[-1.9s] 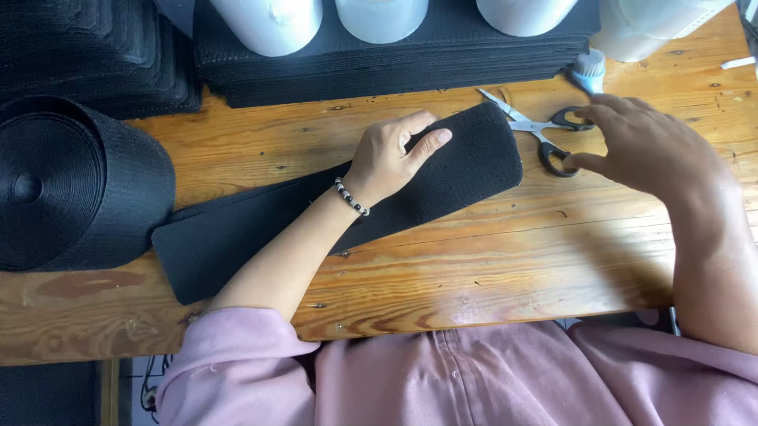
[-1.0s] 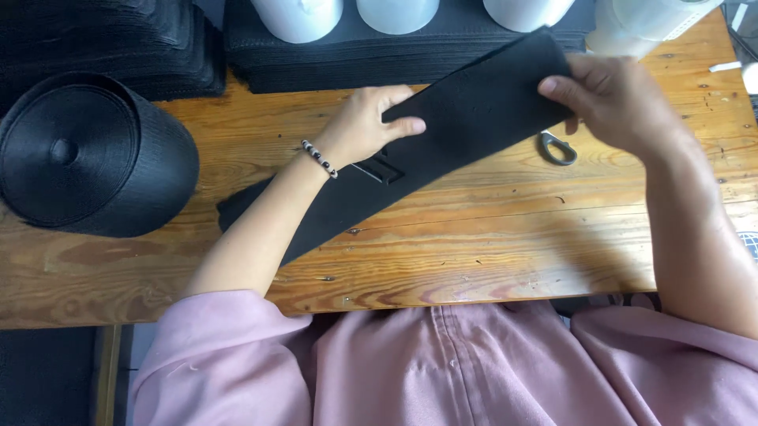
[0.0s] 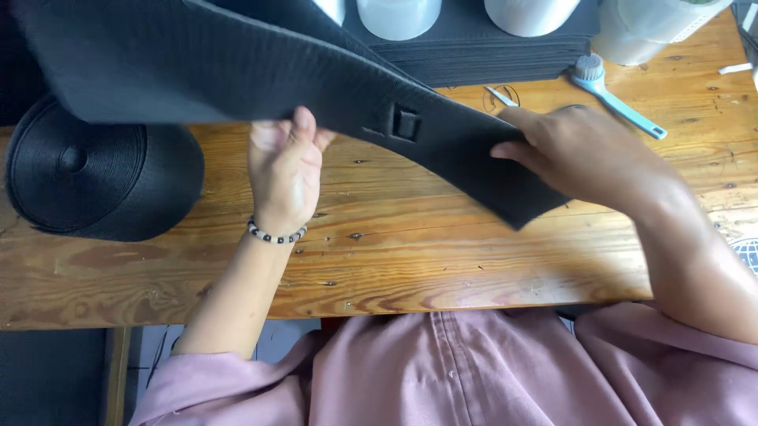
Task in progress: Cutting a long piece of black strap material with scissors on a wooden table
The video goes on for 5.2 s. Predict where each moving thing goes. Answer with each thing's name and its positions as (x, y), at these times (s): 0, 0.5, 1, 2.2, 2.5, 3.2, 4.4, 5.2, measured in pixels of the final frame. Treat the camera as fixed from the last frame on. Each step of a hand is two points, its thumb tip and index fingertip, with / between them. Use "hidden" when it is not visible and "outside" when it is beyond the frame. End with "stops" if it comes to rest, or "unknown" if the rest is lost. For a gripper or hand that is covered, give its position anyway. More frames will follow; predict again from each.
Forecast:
long black strap pieces: (355, 106) (416, 138) (394, 139) (402, 118) (403, 116) (413, 117) (420, 122) (407, 124)
left hand: (311, 117)/(294, 107) (270, 144)/(250, 137) (249, 144)/(233, 158) (232, 140)/(225, 149) (232, 139)/(223, 145) (238, 139)/(229, 146) (222, 132)/(221, 138) (213, 127)/(210, 130)
right hand: (500, 152)/(517, 132) (531, 143)/(538, 137) (504, 145)/(530, 142) (573, 107)/(583, 91) (568, 107)/(566, 89) (582, 106)/(578, 99) (589, 108)/(588, 105) (577, 119)/(585, 119)

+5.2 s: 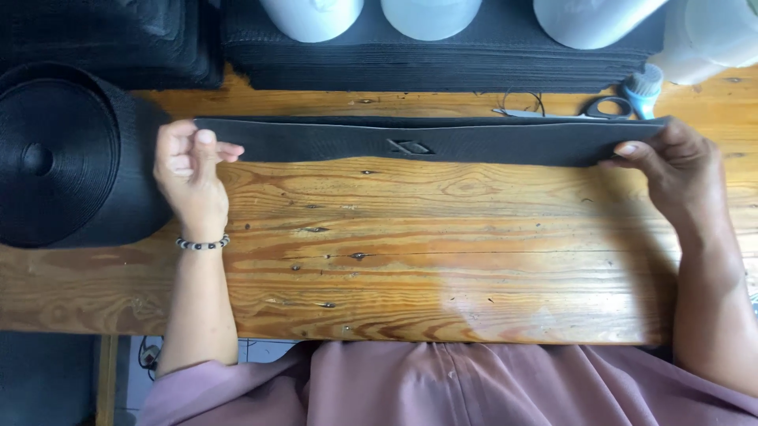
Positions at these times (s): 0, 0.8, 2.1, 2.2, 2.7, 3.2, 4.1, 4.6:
long black strap pieces: (426, 140) (419, 136) (440, 132) (439, 131) (445, 131) (445, 131) (433, 134) (434, 134)
left hand: (202, 130)/(199, 130) (201, 127)/(196, 128) (219, 129)/(215, 129) (222, 130)/(217, 130) (228, 132)/(223, 130) (222, 130)/(221, 125) (214, 126)/(211, 132) (212, 127)/(206, 132)
right hand: (618, 146)/(627, 148) (618, 143)/(625, 144) (639, 132)/(644, 133) (641, 132)/(640, 125) (644, 128)/(646, 128) (643, 130)/(644, 126) (634, 137)/(642, 141) (635, 136)/(645, 137)

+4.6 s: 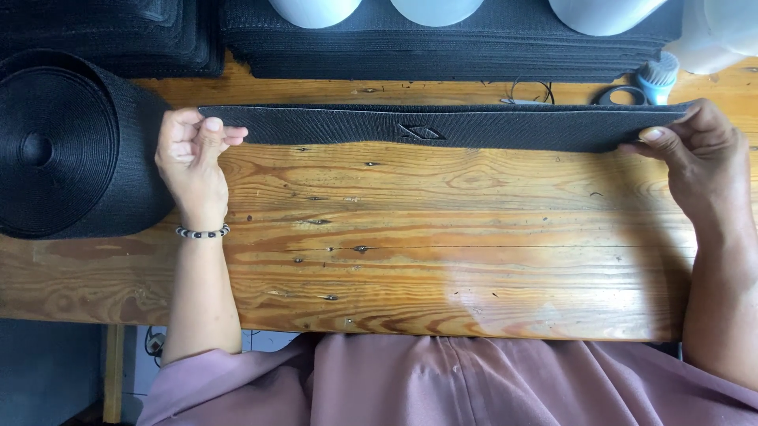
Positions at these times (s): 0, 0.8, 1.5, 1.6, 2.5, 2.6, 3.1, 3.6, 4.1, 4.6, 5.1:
long black strap pieces: (438, 125) (423, 158) (394, 195) (377, 200) (323, 211) (318, 205) (317, 200) (317, 201) (320, 199) stops
left hand: (211, 117)/(205, 122) (212, 160)/(207, 162) (289, 171)/(279, 143) (372, 168)/(370, 129) (444, 155)/(426, 148) (435, 148)/(416, 143) (432, 143)/(411, 145) (436, 143)/(416, 143) (436, 144)/(415, 144) (429, 142)/(414, 142) (429, 141)/(413, 140)
right hand: (647, 128)/(657, 129) (623, 143)/(633, 152) (562, 171)/(576, 183) (547, 173)/(563, 186) (473, 164)/(476, 165) (485, 180)/(489, 177) (502, 158)/(502, 187) (495, 173)/(510, 182) (502, 174)/(523, 182) (625, 138)/(610, 111) (608, 141)/(624, 118)

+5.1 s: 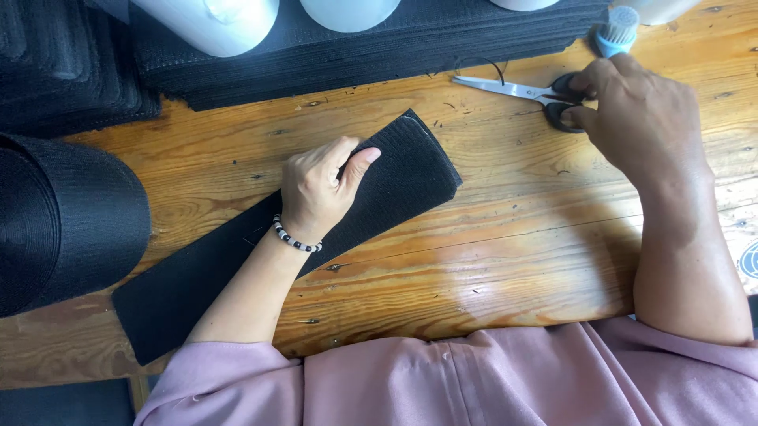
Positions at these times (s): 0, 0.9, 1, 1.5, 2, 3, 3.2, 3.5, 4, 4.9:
black-handled scissors: (535, 93) (480, 119) (469, 123) (472, 122) (477, 114) (503, 112) (483, 118) (481, 116) (481, 123) (463, 134)
light blue brush: (616, 38) (623, 84) stops
left hand: (373, 153)/(360, 153) (372, 147)/(352, 152) (373, 145)/(356, 152) (375, 147)/(366, 144) (380, 140)/(387, 138) (385, 167)/(383, 146) (391, 167)/(389, 144) (389, 171)/(386, 148) (394, 153)/(377, 103) (379, 148)/(368, 128)
right hand: (569, 114)/(582, 86) (447, 181)/(454, 158) (440, 182)/(451, 159) (442, 174)/(452, 151) (447, 168)/(461, 146) (489, 158)/(484, 143) (450, 171)/(453, 141) (446, 171)/(449, 146) (445, 171)/(459, 140) (446, 177)/(458, 147)

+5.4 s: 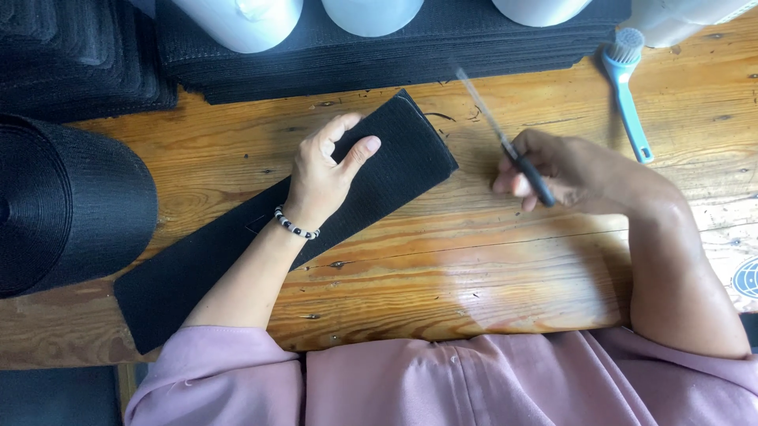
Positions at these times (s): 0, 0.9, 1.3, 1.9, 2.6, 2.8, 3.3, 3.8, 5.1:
black-handled scissors: (505, 142) (476, 181) (473, 178) (473, 178) (469, 174) (471, 175) (467, 174) stops
left hand: (374, 142)/(362, 121) (360, 132)/(354, 115) (360, 132)/(354, 116) (360, 131)/(354, 116) (358, 129)/(354, 114) (358, 128)/(354, 114) (359, 130)/(353, 116) stops
right hand: (524, 183)/(508, 176) (501, 221)/(491, 219) (502, 219)/(488, 216) (485, 228)/(488, 216) (495, 225)/(481, 216) (497, 220)/(480, 218) (484, 223)/(480, 217) (499, 217)/(487, 213) (499, 217)/(483, 210)

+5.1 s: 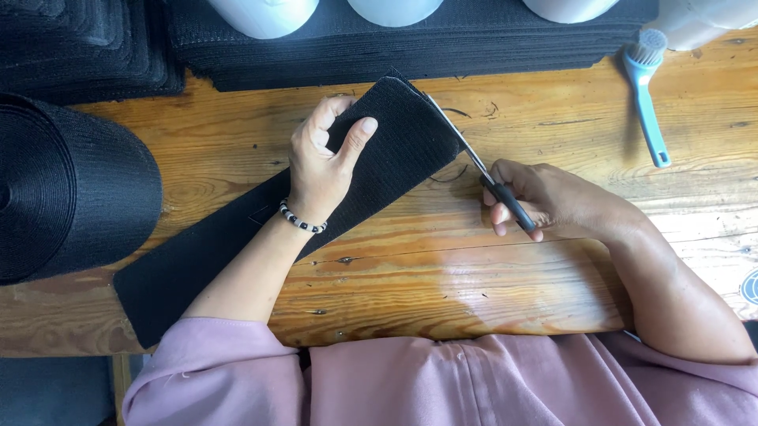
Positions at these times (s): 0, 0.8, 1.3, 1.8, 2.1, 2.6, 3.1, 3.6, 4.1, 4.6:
left hand: (370, 119)/(363, 106) (373, 121)/(361, 111) (372, 121)/(358, 115) (374, 121)/(360, 117) (373, 121)/(359, 117) (375, 126)/(362, 119) (374, 124)/(361, 120) (380, 131)/(364, 124) (377, 128)/(364, 123) (382, 132)/(366, 127)
right hand: (513, 215)/(496, 208) (473, 219)/(495, 198) (472, 220)/(498, 196) (474, 220)/(501, 193) (474, 216)/(504, 192) (470, 221)/(505, 193) (471, 219)/(505, 191) (472, 224)/(506, 190) stops

